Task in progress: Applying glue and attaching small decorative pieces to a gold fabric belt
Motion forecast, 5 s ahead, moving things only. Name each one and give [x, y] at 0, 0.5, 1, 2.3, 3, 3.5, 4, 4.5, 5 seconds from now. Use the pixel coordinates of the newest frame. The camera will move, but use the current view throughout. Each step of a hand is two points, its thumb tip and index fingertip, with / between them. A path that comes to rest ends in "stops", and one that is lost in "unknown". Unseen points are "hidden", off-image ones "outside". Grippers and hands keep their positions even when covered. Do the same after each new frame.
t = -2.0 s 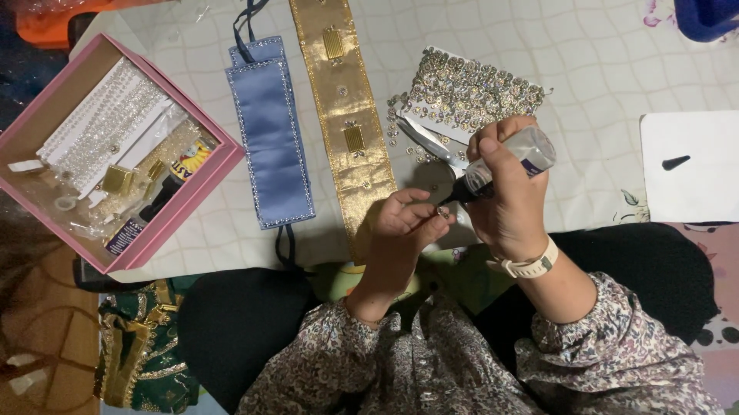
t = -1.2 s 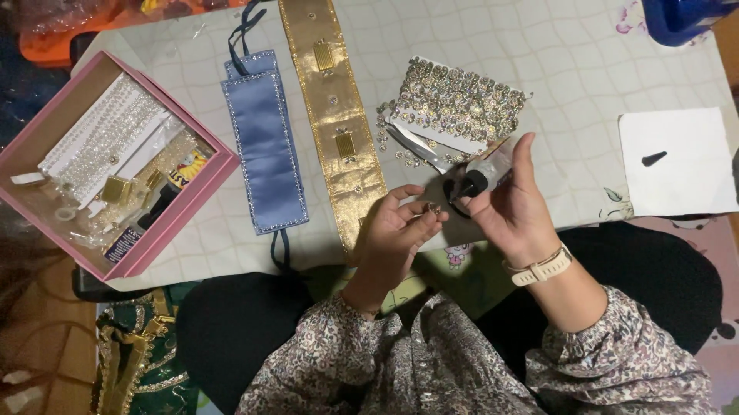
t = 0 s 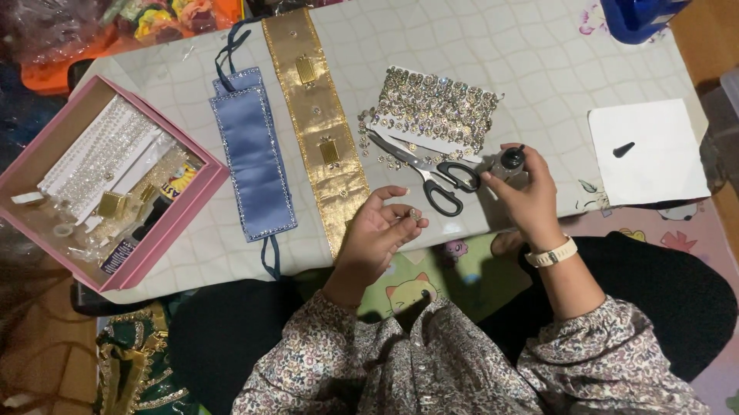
small rhinestone decorative piece: [416, 214] [429, 249] [334, 206] hidden hidden hidden hidden hidden hidden
left hand: [411, 220]/[402, 193] [428, 259]/[422, 223] [331, 219]/[316, 192] [334, 194]/[340, 189] [340, 196]/[348, 194] [336, 200]/[347, 199] [335, 205]/[347, 201] [336, 202]/[349, 200] [334, 201]/[349, 194]
right hand: [481, 177]/[503, 145] [508, 193]/[549, 161] [432, 194]/[439, 179] [356, 228]/[354, 210] [361, 232]/[360, 215] [358, 229]/[356, 210] stops

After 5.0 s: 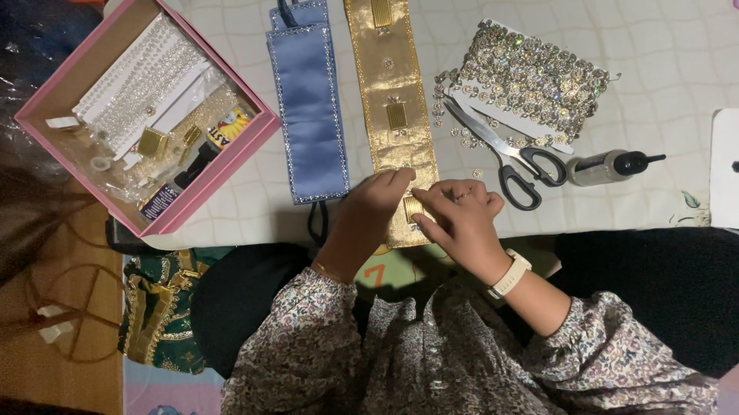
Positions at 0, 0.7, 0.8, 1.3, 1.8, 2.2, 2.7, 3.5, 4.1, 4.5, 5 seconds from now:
left hand: [392, 183]/[412, 179] [395, 223]/[405, 188] [397, 224]/[407, 190] [399, 223]/[407, 189] [397, 221]/[407, 188] [401, 218]/[407, 192] [403, 213]/[407, 192] [396, 222]/[402, 211] [398, 217]/[413, 194] [400, 222]/[410, 196] [401, 211]/[407, 194]

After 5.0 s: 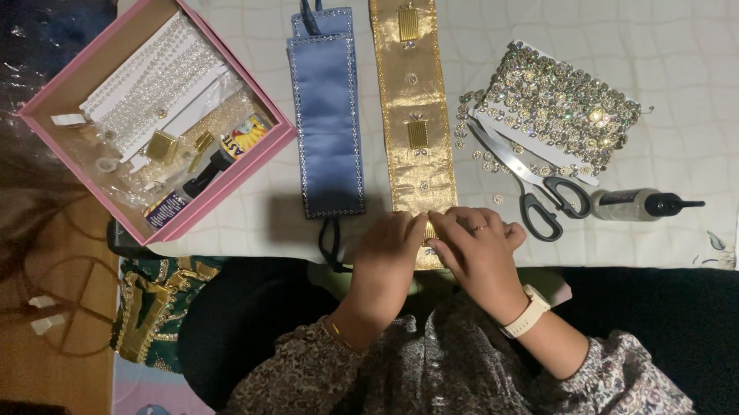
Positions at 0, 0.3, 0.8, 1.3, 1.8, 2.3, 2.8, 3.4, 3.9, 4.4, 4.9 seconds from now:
left hand: [414, 229]/[423, 214] [413, 242]/[423, 214] [385, 244]/[418, 211] [397, 236]/[412, 226] [401, 223]/[411, 227] [408, 225]/[421, 208] [417, 229]/[421, 218] [410, 233]/[412, 236] [419, 251]/[416, 236] [430, 253]/[423, 247] [434, 256]/[426, 235]
right hand: [428, 243]/[428, 215] [428, 243]/[426, 216] [428, 241]/[428, 212] [426, 246]/[437, 211] [426, 247]/[432, 211] [428, 243]/[426, 216] [428, 244]/[426, 216] [426, 250]/[435, 214] [428, 250]/[434, 215] [434, 253]/[432, 214] [441, 256]/[431, 215]

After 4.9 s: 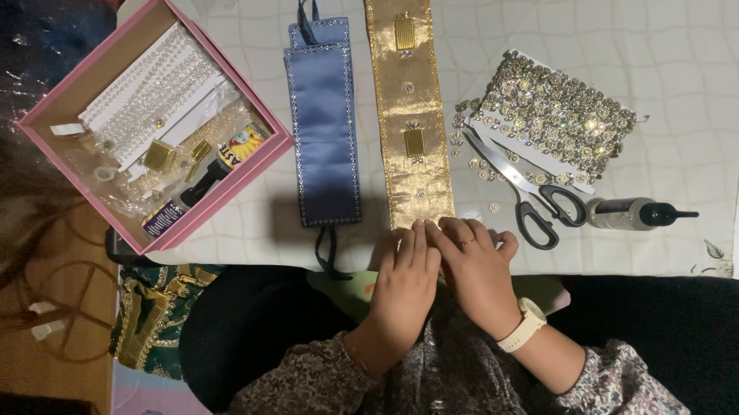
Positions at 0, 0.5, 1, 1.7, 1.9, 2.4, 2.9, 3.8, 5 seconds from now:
left hand: [432, 263]/[424, 241] [408, 286]/[412, 249] [408, 280]/[413, 255] [414, 263]/[419, 249] [420, 261]/[422, 252] [406, 265]/[417, 257] [403, 269]/[424, 223] [367, 249]/[364, 248] [399, 249]/[401, 234]
right hand: [439, 263]/[428, 221] [420, 254]/[432, 212] [422, 254]/[435, 213] [423, 252]/[432, 213] [426, 253]/[427, 218] [421, 253]/[426, 223] [423, 252]/[426, 224] [438, 239]/[443, 237] [429, 250]/[426, 240]

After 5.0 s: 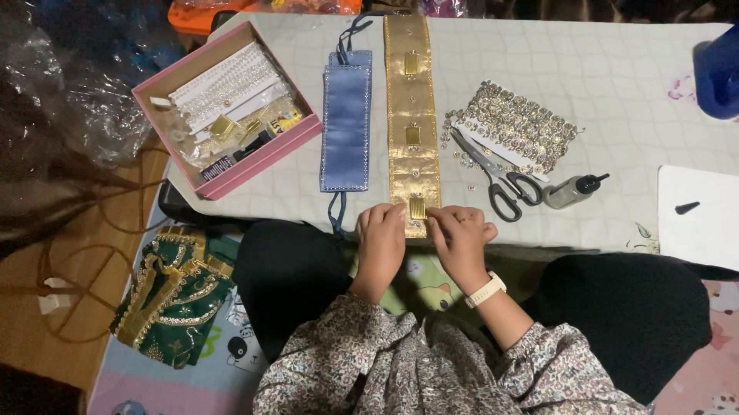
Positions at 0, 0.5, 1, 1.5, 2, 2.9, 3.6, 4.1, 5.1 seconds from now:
left hand: [404, 218]/[406, 207] [407, 220]/[410, 200] [411, 216]/[413, 199] [410, 214]/[411, 198] [412, 215]/[413, 198] [409, 200]/[422, 184] [407, 211]/[421, 183] [408, 213]/[419, 183] [409, 219]/[419, 184]
right hand: [428, 219]/[426, 211] [424, 219]/[421, 208] [424, 218]/[422, 208] [424, 219]/[420, 204] [424, 218]/[420, 203] [427, 205]/[422, 188] [421, 204]/[418, 188] stops

